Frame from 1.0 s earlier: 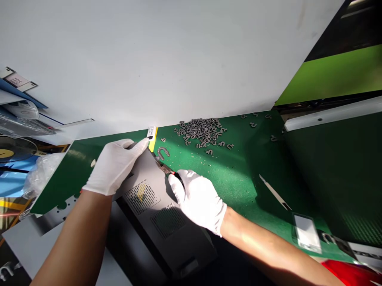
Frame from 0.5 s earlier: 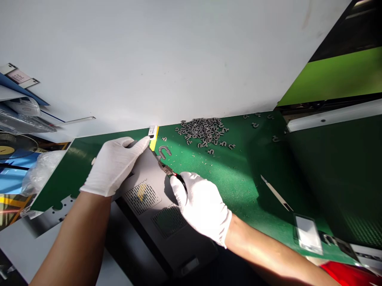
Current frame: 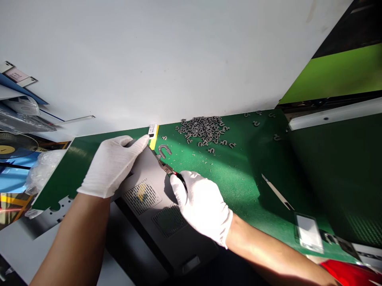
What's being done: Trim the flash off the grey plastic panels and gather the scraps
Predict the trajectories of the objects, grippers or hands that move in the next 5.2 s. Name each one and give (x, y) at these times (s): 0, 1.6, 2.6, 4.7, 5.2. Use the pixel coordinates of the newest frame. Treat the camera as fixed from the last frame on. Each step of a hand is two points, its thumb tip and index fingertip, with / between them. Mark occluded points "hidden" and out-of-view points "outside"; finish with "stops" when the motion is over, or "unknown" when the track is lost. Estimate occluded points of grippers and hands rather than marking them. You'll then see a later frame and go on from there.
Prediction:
red and black flush cutters: (172, 174) (171, 171) (168, 170) (240, 196) (234, 216)
right hand: (174, 179)/(181, 187) (170, 176)/(179, 183) (168, 173)/(178, 181) (239, 183)/(235, 197) (229, 201)/(233, 218)

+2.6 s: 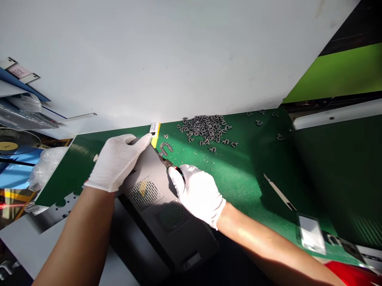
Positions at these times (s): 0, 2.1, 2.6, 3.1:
red and black flush cutters: (171, 168) (242, 195) (236, 214) (229, 211)
right hand: (171, 170)/(180, 179) (241, 181)/(237, 196) (231, 200)/(234, 216) (226, 205)/(229, 219)

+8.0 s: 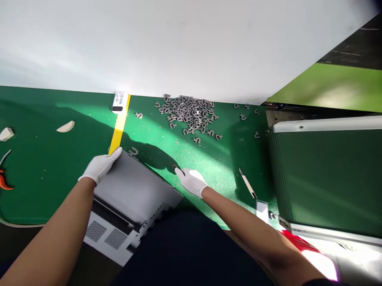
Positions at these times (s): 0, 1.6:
grey plastic vented panel: (128, 205) (140, 202)
left hand: (122, 149)/(117, 162) (150, 149)/(146, 159)

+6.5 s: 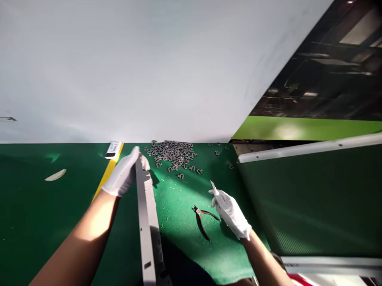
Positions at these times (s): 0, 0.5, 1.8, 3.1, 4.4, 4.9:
grey plastic vented panel: (149, 222) (132, 239) (130, 247) (131, 248) hidden hidden
slim metal trimming knife: (217, 195) (149, 172) (139, 173) stops
left hand: (144, 147)/(144, 168) (133, 156)/(134, 167) (132, 158)/(128, 171) (131, 157)/(128, 170) unknown
right hand: (214, 192)/(209, 196) (146, 170)/(157, 184) (133, 170)/(154, 176) (135, 172)/(157, 179) (141, 175)/(155, 173) (136, 174)/(158, 180)

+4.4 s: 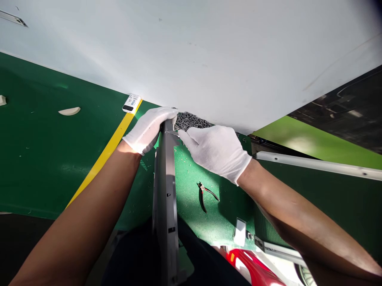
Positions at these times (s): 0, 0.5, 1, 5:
slim metal trimming knife: (181, 135) (181, 135) (172, 154) (189, 233)
right hand: (183, 135)/(189, 139) (181, 133)/(193, 146) (175, 144)/(193, 159) (191, 230)/(205, 256)

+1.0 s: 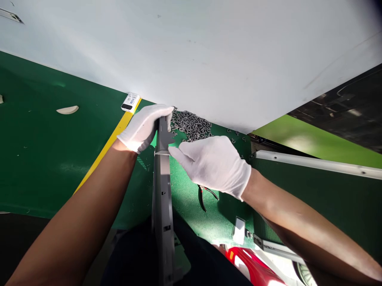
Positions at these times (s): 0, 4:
slim metal trimming knife: (170, 153) (187, 232)
left hand: (173, 108)/(168, 123) (176, 139)/(177, 119)
right hand: (173, 143)/(192, 157) (190, 229)/(203, 254)

